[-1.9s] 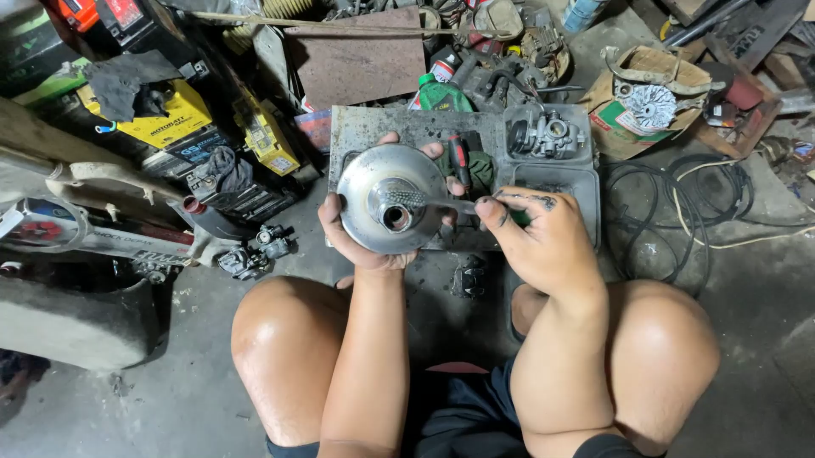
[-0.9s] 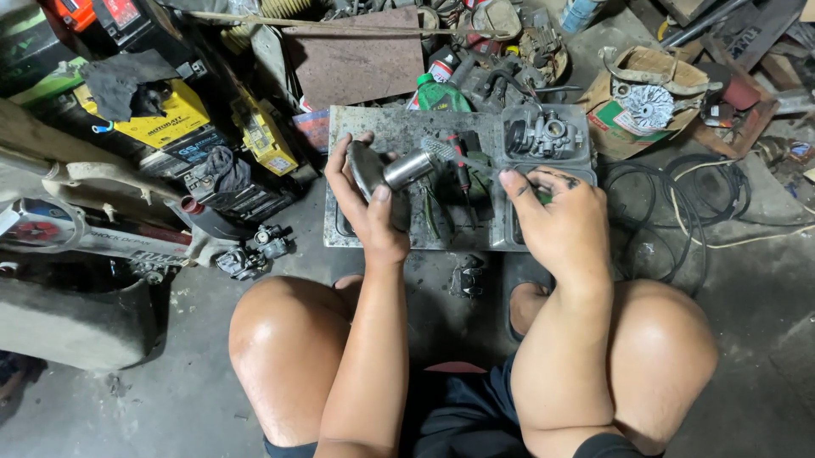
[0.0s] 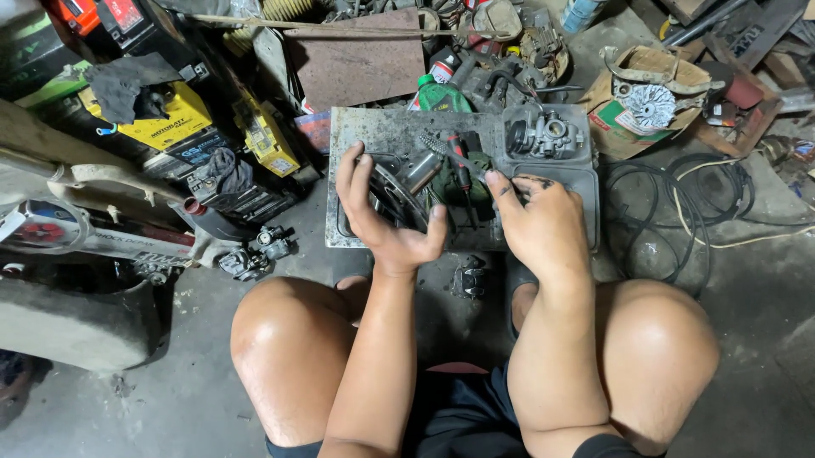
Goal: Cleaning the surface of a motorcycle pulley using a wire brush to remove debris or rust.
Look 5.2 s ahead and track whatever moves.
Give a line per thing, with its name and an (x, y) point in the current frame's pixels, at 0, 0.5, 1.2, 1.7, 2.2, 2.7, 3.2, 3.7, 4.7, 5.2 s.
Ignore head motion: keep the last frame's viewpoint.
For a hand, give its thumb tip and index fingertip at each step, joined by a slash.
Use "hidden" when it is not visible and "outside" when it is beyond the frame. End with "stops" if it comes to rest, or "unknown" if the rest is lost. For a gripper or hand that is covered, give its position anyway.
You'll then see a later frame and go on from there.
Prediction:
round metal pulley with shaft: (400, 191) (400, 191) (372, 187) (369, 188) (369, 187) (392, 189) (405, 192) (407, 193) (383, 185) (392, 189)
green-handled wire brush: (479, 170) (479, 170) (466, 174) (464, 174) (463, 174) (472, 177) (478, 176) (482, 174) (513, 155) (507, 155)
left hand: (446, 199)/(370, 156) (449, 203)/(357, 158) (341, 203)/(312, 132) (323, 199)/(318, 137) (316, 188)/(342, 136) (334, 172)/(381, 138) (348, 166)/(405, 149) (346, 168)/(406, 153) (343, 161)/(371, 140) (345, 162)/(398, 133)
right hand: (493, 174)/(513, 186) (502, 175)/(516, 188) (492, 175)/(488, 215) (491, 176)/(495, 214) (488, 174)/(496, 197) (496, 169)/(512, 179) (495, 170)/(512, 179) (497, 170)/(512, 182) (533, 155)/(551, 168) (536, 158)/(533, 186)

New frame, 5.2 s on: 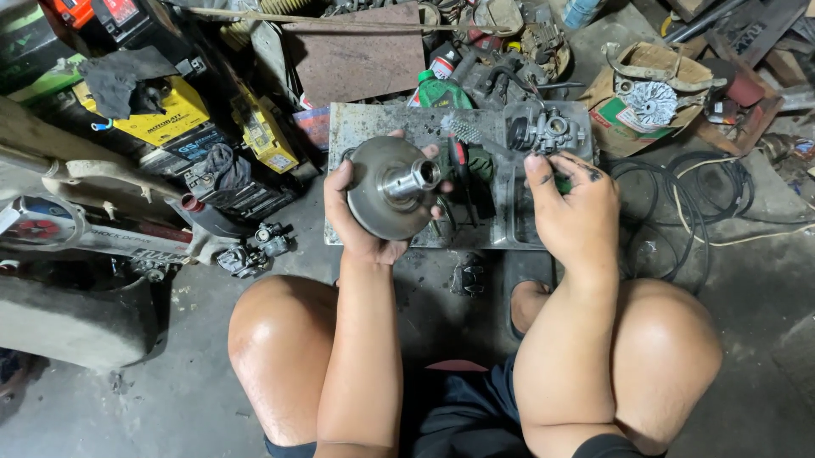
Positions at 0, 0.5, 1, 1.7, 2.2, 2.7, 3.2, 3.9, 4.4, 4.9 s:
green-handled wire brush: (507, 153) (498, 172) (498, 181) (513, 153) (502, 168) (500, 161) (480, 168) (473, 174) (474, 172) (487, 169)
left hand: (343, 160)/(397, 130) (344, 162)/(391, 133) (345, 160)/(377, 133) (340, 159)/(385, 133) (338, 162)/(394, 134) (342, 162)/(398, 134) (352, 163)/(409, 135) (352, 164)/(411, 132) (341, 164)/(398, 132) (341, 163)/(395, 136)
right hand: (536, 156)/(533, 184) (523, 165)/(532, 185) (520, 171)/(538, 183) (536, 152)/(548, 172) (530, 164)/(534, 190) (525, 163)/(512, 205) (501, 161)/(494, 216) (490, 166)/(494, 221) (490, 172)/(493, 221) (514, 160)/(525, 179)

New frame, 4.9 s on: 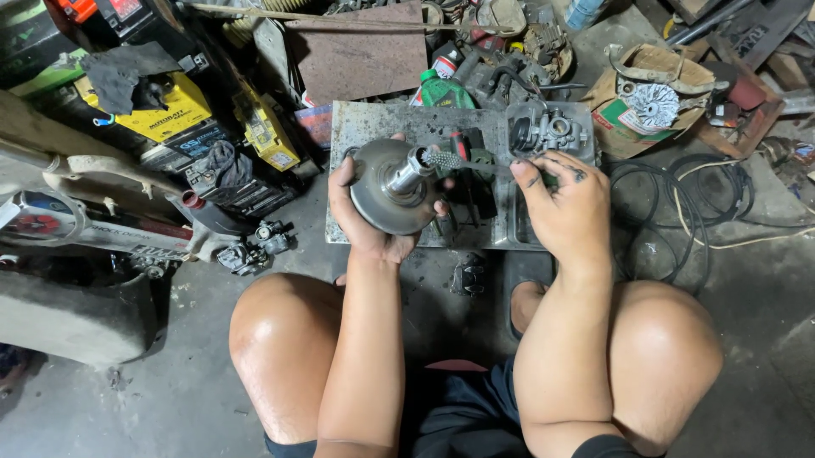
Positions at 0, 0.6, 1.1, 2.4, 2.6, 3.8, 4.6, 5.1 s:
round metal pulley with shaft: (395, 184) (396, 184) (396, 185) (401, 186) (401, 184) (406, 187) (407, 199) (403, 214)
green-handled wire brush: (492, 168) (516, 148) (501, 167) (517, 157) (512, 162) (513, 161) (532, 142) (521, 145)
left hand: (345, 160)/(399, 134) (347, 157)/(396, 135) (350, 156)/(396, 133) (353, 156)/(401, 136) (351, 158)/(400, 136) (357, 159)/(412, 134) (349, 173)/(433, 134) (335, 198)/(425, 147)
right hand: (519, 160)/(529, 179) (542, 140)/(553, 157) (521, 155)/(536, 167) (547, 139)/(556, 159) (542, 144)/(553, 164) (532, 150)/(551, 161) (567, 149)/(539, 180) (552, 152)/(531, 186)

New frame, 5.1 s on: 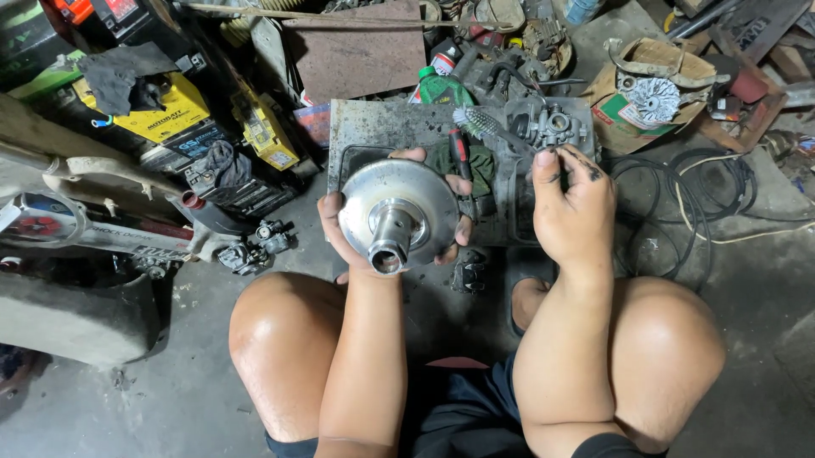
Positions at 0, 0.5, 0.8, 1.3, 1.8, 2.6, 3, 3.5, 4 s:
round metal pulley with shaft: (399, 214) (402, 216) (409, 208) (407, 194) (399, 191) (378, 183) (372, 181) (380, 183) (378, 179)
green-handled wire brush: (517, 142) (510, 152) (507, 163) (486, 181) (484, 176) (498, 166) (485, 177) (496, 173) (496, 171)
left hand: (329, 197)/(420, 146) (334, 208)/(427, 152) (349, 197)/(433, 138) (354, 182)/(421, 124) (343, 176)/(408, 123) (323, 175)/(367, 123) (327, 187)/(350, 118) (356, 188)/(358, 122) (358, 174)/(359, 127)
right hand: (548, 149)/(528, 184) (542, 156)/(522, 194) (533, 160)/(519, 201) (509, 165)/(513, 200) (506, 167)/(519, 201) (522, 157)/(533, 187) (505, 170)/(523, 190) (515, 166)/(539, 181) (505, 168)/(533, 166)

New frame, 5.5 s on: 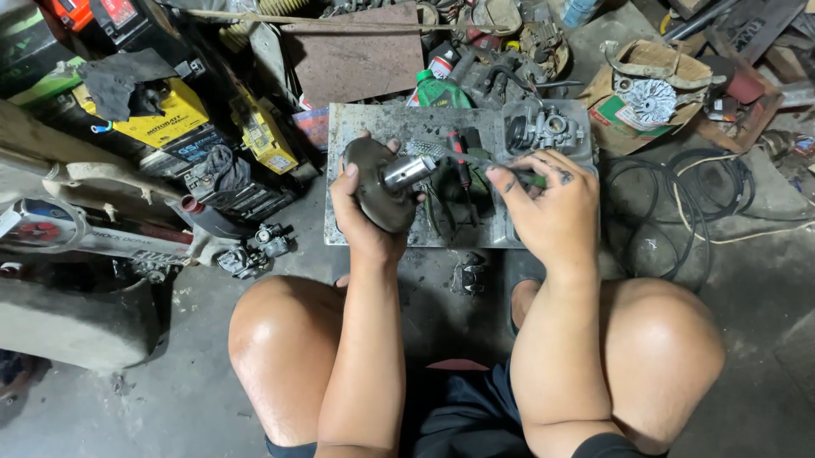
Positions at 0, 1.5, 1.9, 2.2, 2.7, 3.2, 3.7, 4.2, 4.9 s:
round metal pulley with shaft: (382, 183) (417, 188) (426, 183) (449, 184) (466, 176) (470, 171) (470, 162) (462, 161) (413, 165)
green-handled wire brush: (478, 162) (508, 126) (514, 146) (533, 153) (536, 168) (543, 176) (563, 173) (558, 169) (530, 169)
left hand: (348, 165)/(361, 132) (426, 217)/(392, 129) (371, 180)/(424, 115) (391, 172)/(460, 117) (409, 160)/(481, 112) (416, 160)/(483, 104) (419, 162)/(473, 95) (418, 167)/(454, 95) (361, 174)/(389, 103)
right hand: (488, 166)/(506, 175) (524, 153)/(526, 164) (537, 160)/(540, 170) (554, 164)/(560, 172) (558, 175)/(564, 183) (563, 179)/(565, 188) (582, 186)/(583, 193) (582, 175)/(582, 183) (551, 177)/(555, 183)

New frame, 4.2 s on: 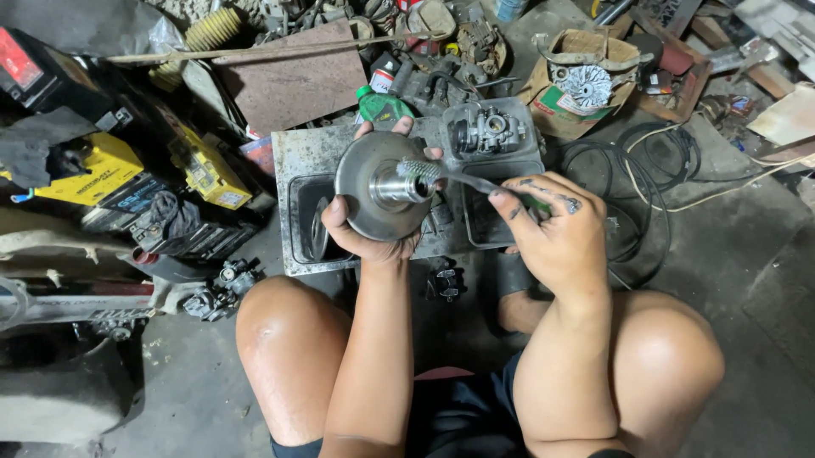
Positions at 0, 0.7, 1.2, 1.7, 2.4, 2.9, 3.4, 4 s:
round metal pulley with shaft: (385, 186) (336, 197) (314, 214) (292, 218) (234, 225) (241, 217) (252, 216) (284, 215)
green-handled wire brush: (476, 182) (449, 187) (405, 185) (386, 165) (361, 202) (359, 211) (357, 217) (380, 180)
left hand: (338, 200)/(365, 121) (280, 217)/(300, 138) (251, 230)/(282, 145) (227, 238)/(256, 157) (165, 248)/(188, 179) (174, 238)/(197, 172) (185, 236)/(209, 169) (211, 225)/(255, 150)
right hand: (499, 186)/(503, 193) (469, 192)/(476, 197) (424, 195)/(438, 197) (412, 178)/(417, 177) (375, 206)/(376, 197) (367, 215)/(375, 198) (361, 221)/(376, 212) (387, 186)/(400, 191)

